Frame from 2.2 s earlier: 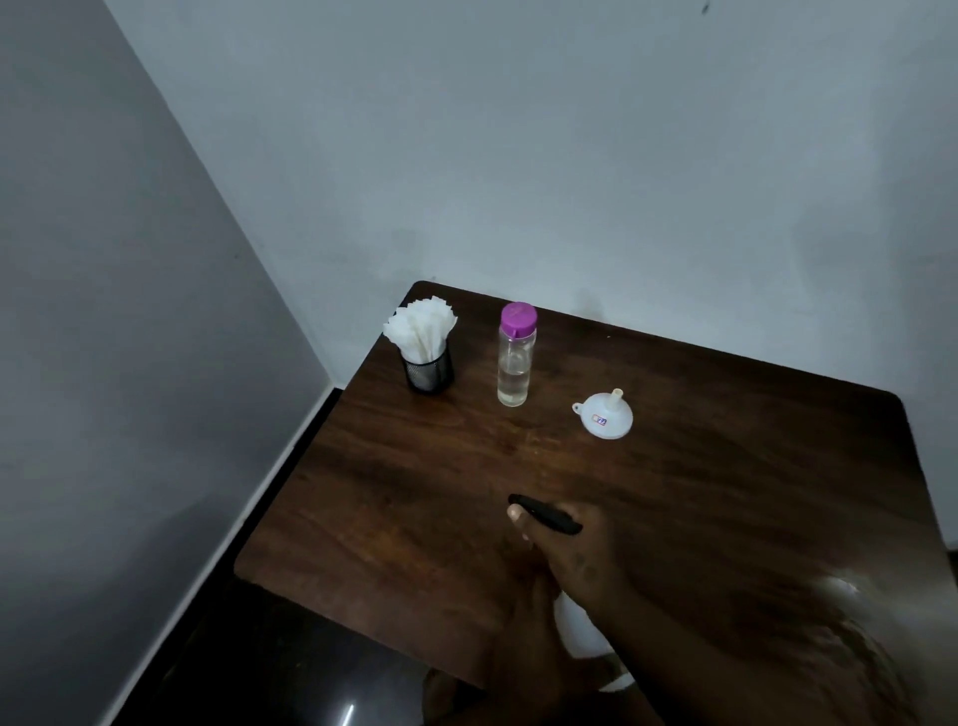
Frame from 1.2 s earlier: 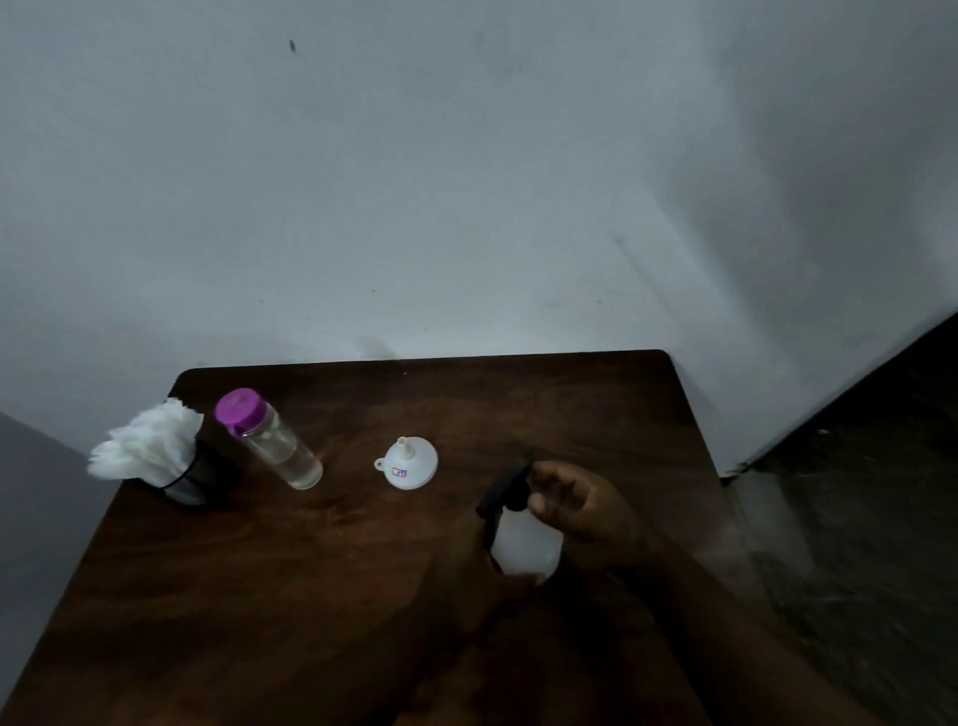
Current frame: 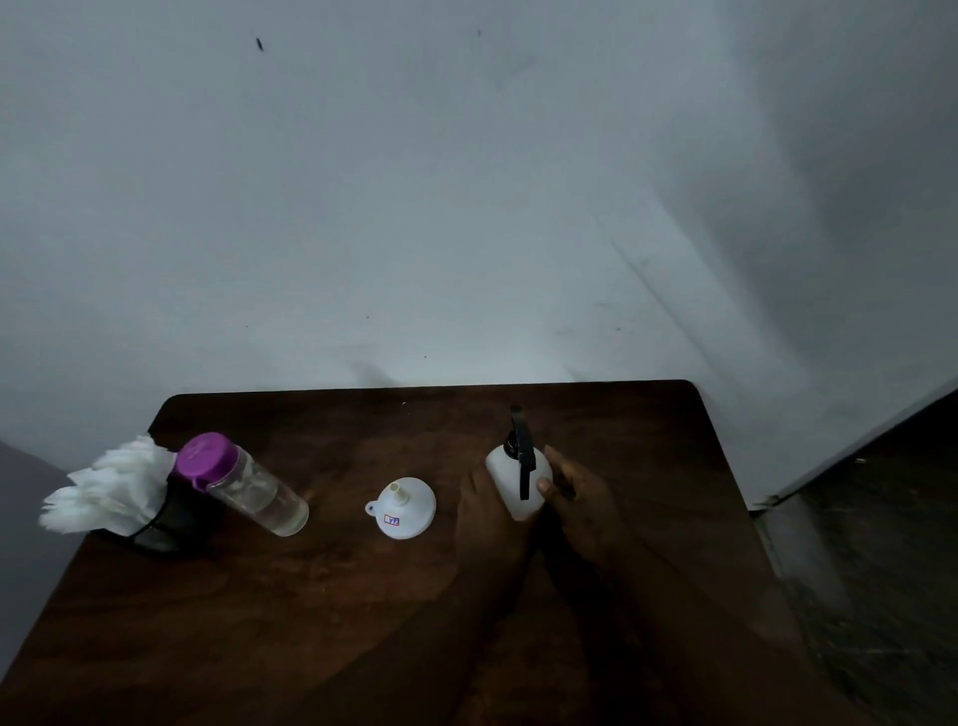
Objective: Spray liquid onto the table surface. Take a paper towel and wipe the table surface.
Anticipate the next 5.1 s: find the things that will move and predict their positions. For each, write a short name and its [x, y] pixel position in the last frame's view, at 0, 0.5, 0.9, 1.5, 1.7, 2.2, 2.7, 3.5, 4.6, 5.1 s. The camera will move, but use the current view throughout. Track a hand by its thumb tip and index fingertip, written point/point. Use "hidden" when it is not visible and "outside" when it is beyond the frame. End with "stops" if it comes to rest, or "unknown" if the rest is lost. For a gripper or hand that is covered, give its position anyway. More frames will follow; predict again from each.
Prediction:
folded white paper towel: hidden hidden hidden hidden hidden [61, 537] [49, 548] [13, 557] [166, 586] [199, 572]
left hand: [548, 498]/[488, 464] [466, 569]/[452, 526] [248, 595]/[264, 587] [69, 564]/[77, 571] [68, 533]/[80, 547] [76, 545]/[82, 560] [51, 556]/[65, 562] [35, 551]/[49, 547] [191, 678]/[166, 628] [201, 643]/[198, 595]
right hand: [539, 484]/[551, 451] [497, 537]/[495, 569] [254, 581]/[252, 599] [78, 567]/[84, 570] [86, 539]/[90, 541] [86, 539]/[84, 541] [59, 558]/[64, 544] [27, 551]/[13, 546] [178, 627]/[180, 601] [211, 608]/[214, 572]

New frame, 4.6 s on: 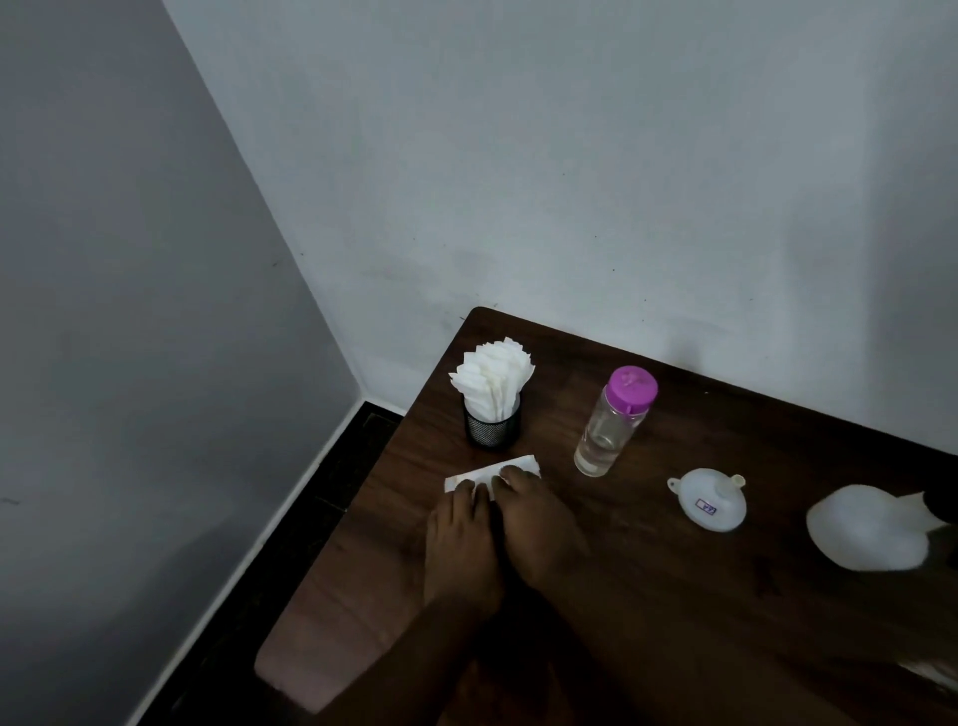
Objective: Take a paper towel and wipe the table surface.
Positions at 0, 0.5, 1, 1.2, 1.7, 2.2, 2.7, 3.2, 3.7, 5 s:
folded white paper towel: [493, 475] [523, 475] [593, 497] [611, 515] [566, 504] [511, 488] [568, 510] [652, 528] [745, 560] outside
left hand: [509, 563]/[486, 510] [533, 540]/[513, 494] [602, 577]/[577, 526] [614, 597]/[595, 532] [542, 553]/[544, 506] [502, 570]/[486, 527] [595, 592]/[564, 518] [674, 618]/[643, 546] [775, 663]/[743, 566] outside
right hand: [500, 515]/[497, 493] [529, 511]/[527, 480] [595, 548]/[598, 507] [614, 605]/[619, 560] [566, 590]/[581, 569] [514, 530]/[516, 496] [576, 550]/[574, 512] [662, 600]/[664, 559] [749, 619]/[745, 566] outside

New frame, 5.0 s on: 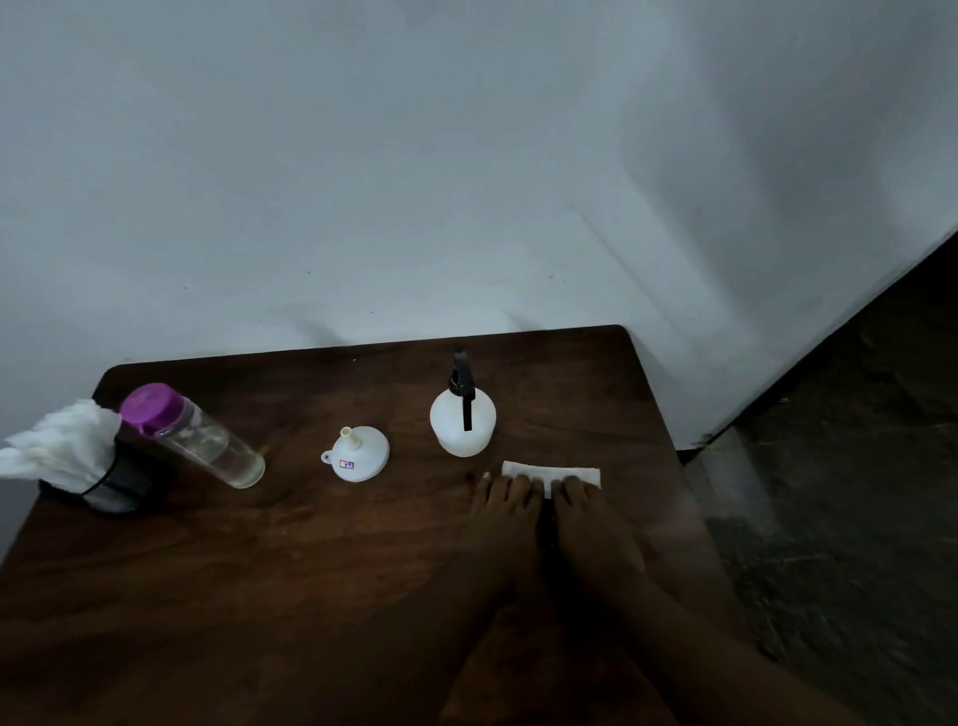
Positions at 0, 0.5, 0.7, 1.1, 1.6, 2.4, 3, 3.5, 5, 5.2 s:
folded white paper towel: [551, 477] [503, 505] [467, 509] [395, 515] [301, 520] [162, 540] [135, 573] [225, 569] [536, 493] [557, 497]
left hand: [550, 546]/[541, 478] [489, 561]/[489, 500] [448, 557]/[452, 507] [369, 562]/[382, 510] [269, 577]/[284, 520] [136, 602]/[148, 561] [158, 646]/[143, 619] [273, 645]/[245, 611] [570, 568]/[544, 513] [584, 577]/[561, 512]
right hand: [572, 585]/[567, 520] [511, 566]/[519, 544] [482, 599]/[490, 568] [395, 592]/[411, 562] [301, 583]/[313, 545] [168, 583]/[179, 551] [157, 611]/[147, 571] [245, 602]/[241, 564] [571, 548]/[576, 533] [602, 616]/[591, 547]

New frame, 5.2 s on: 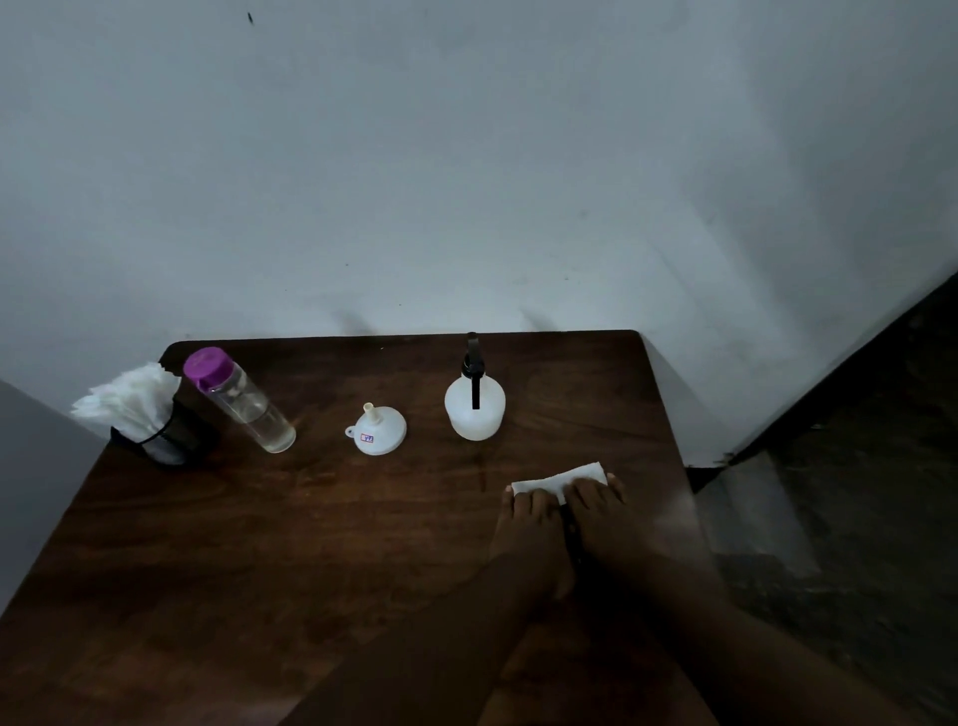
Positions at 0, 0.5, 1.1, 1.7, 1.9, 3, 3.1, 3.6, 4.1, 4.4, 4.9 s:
folded white paper towel: [558, 482] [551, 508] [444, 507] [311, 501] [263, 498] [149, 532] [154, 535] [223, 533] [324, 514] [398, 493] [508, 472]
left hand: [577, 555]/[561, 496] [537, 569]/[538, 510] [427, 575]/[445, 512] [289, 578]/[313, 503] [244, 580]/[269, 504] [175, 590]/[160, 548] [191, 591]/[169, 551] [266, 595]/[235, 551] [378, 586]/[347, 534] [452, 568]/[418, 516] [560, 551]/[532, 487]
right hand: [595, 598]/[589, 534] [538, 563]/[548, 514] [432, 563]/[449, 532] [291, 570]/[313, 527] [253, 553]/[270, 526] [168, 576]/[161, 535] [168, 573]/[165, 536] [242, 570]/[227, 539] [342, 547]/[355, 534] [417, 523]/[423, 511] [543, 512]/[551, 519]

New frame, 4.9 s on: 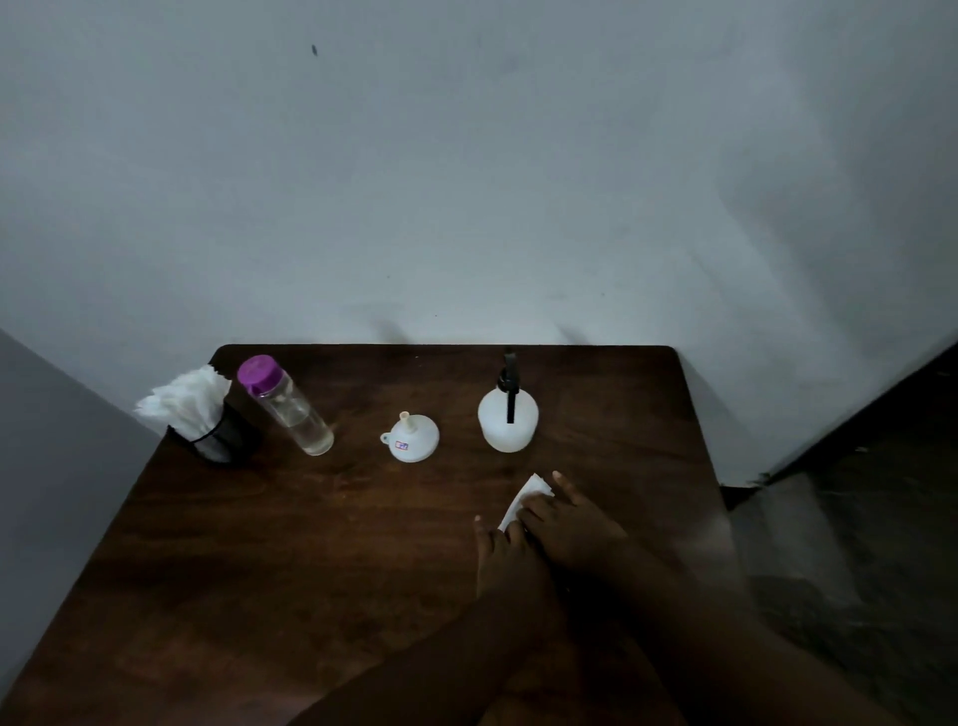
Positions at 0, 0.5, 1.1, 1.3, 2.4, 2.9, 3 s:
folded white paper towel: [524, 501] [599, 508] [578, 553] [541, 560] [306, 550] [217, 545] [201, 550]
left hand: [574, 587]/[547, 518] [634, 588]/[605, 533] [565, 621]/[565, 552] [499, 670]/[503, 606] [290, 624]/[311, 553] [209, 610]/[224, 542] [196, 610]/[210, 546]
right hand: [558, 544]/[566, 550] [626, 565]/[630, 564] [574, 621]/[585, 591] [531, 633]/[545, 596] [282, 625]/[306, 572] [209, 601]/[227, 557] [197, 599]/[217, 560]

